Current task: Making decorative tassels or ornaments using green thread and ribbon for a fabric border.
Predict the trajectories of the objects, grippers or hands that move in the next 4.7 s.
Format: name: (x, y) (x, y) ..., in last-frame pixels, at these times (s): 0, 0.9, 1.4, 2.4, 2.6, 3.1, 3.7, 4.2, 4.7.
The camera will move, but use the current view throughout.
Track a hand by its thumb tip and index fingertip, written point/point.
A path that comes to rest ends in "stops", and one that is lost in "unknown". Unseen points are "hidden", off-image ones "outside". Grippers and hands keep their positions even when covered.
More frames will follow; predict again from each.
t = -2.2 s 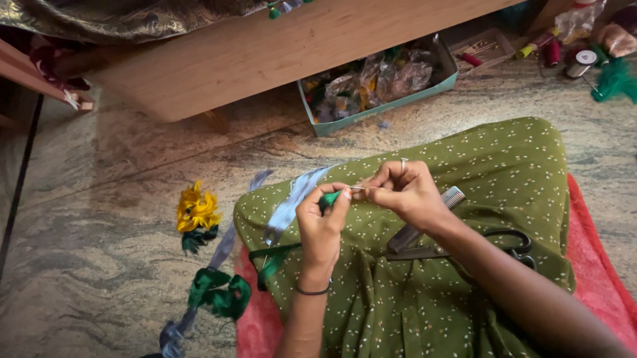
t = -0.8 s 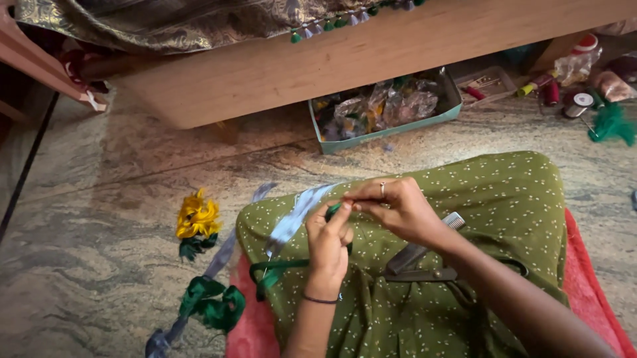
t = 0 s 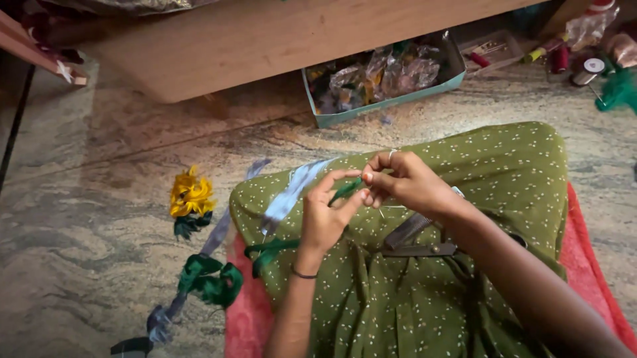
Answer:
green thread bundle: (347, 190) (352, 184) (340, 237) (350, 218) (354, 203) (374, 171) (420, 115) (414, 92) (430, 89)
metal needle: (381, 213) hidden hidden hidden (364, 185) (393, 135) (442, 49) (409, 25) (475, 0)
left hand: (363, 193)/(359, 171) (345, 186)/(349, 186) (337, 187)/(339, 189) (360, 179)/(362, 178) (359, 169)/(366, 165) (291, 172)/(300, 168) (327, 147)/(324, 139) (395, 36)/(386, 29) (453, 5)/(448, 2)
right hand: (367, 173)/(364, 182) (363, 176)/(361, 183) (351, 189)/(350, 183) (373, 183)/(369, 191) (373, 189)/(373, 201) (405, 172)/(405, 179) (451, 52)/(455, 48) (424, 33)/(427, 22) (489, 8)/(493, 3)

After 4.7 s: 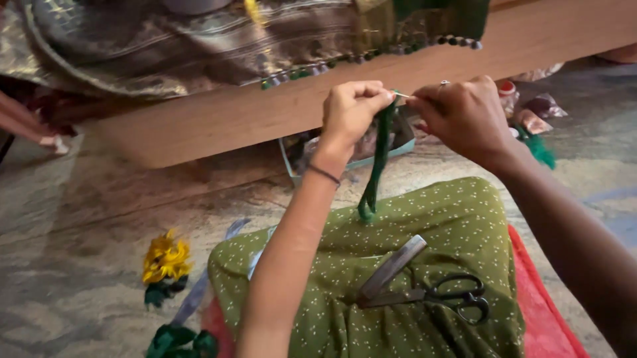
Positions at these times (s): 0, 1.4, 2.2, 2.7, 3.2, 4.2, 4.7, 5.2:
green thread bundle: (379, 157) (480, 112) (534, 115) (471, 221) (454, 225) (423, 220) (439, 213) (429, 218)
brown comb: (392, 267) (392, 267) (428, 246) (449, 233) (520, 205) (527, 202) (531, 201) (442, 214)
left hand: (389, 95)/(385, 92) (509, 56)/(515, 51) (572, 59)/(555, 73) (429, 231)/(434, 234) (409, 231)/(413, 235) (372, 235)/(377, 237) (380, 230)/(388, 230) (376, 233)/(384, 232)
right hand: (413, 102)/(416, 97) (519, 53)/(528, 66) (390, 279)/(390, 274) (481, 244)/(480, 239) (491, 247)/(494, 238) (477, 226)/(470, 209) (528, 203)/(527, 194) (458, 229)/(459, 221)

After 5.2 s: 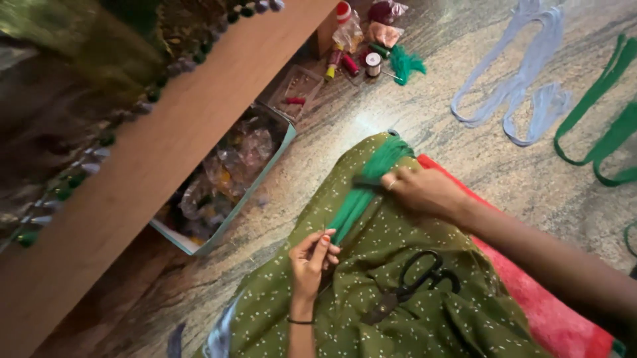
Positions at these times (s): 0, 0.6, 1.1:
brown comb: (372, 185) (401, 146) (391, 147)
left hand: (326, 238)/(333, 231) (334, 224)/(339, 217) (331, 235)/(334, 226)
right hand: (395, 184)/(391, 175) (413, 154)/(417, 153) (404, 160)/(407, 153)

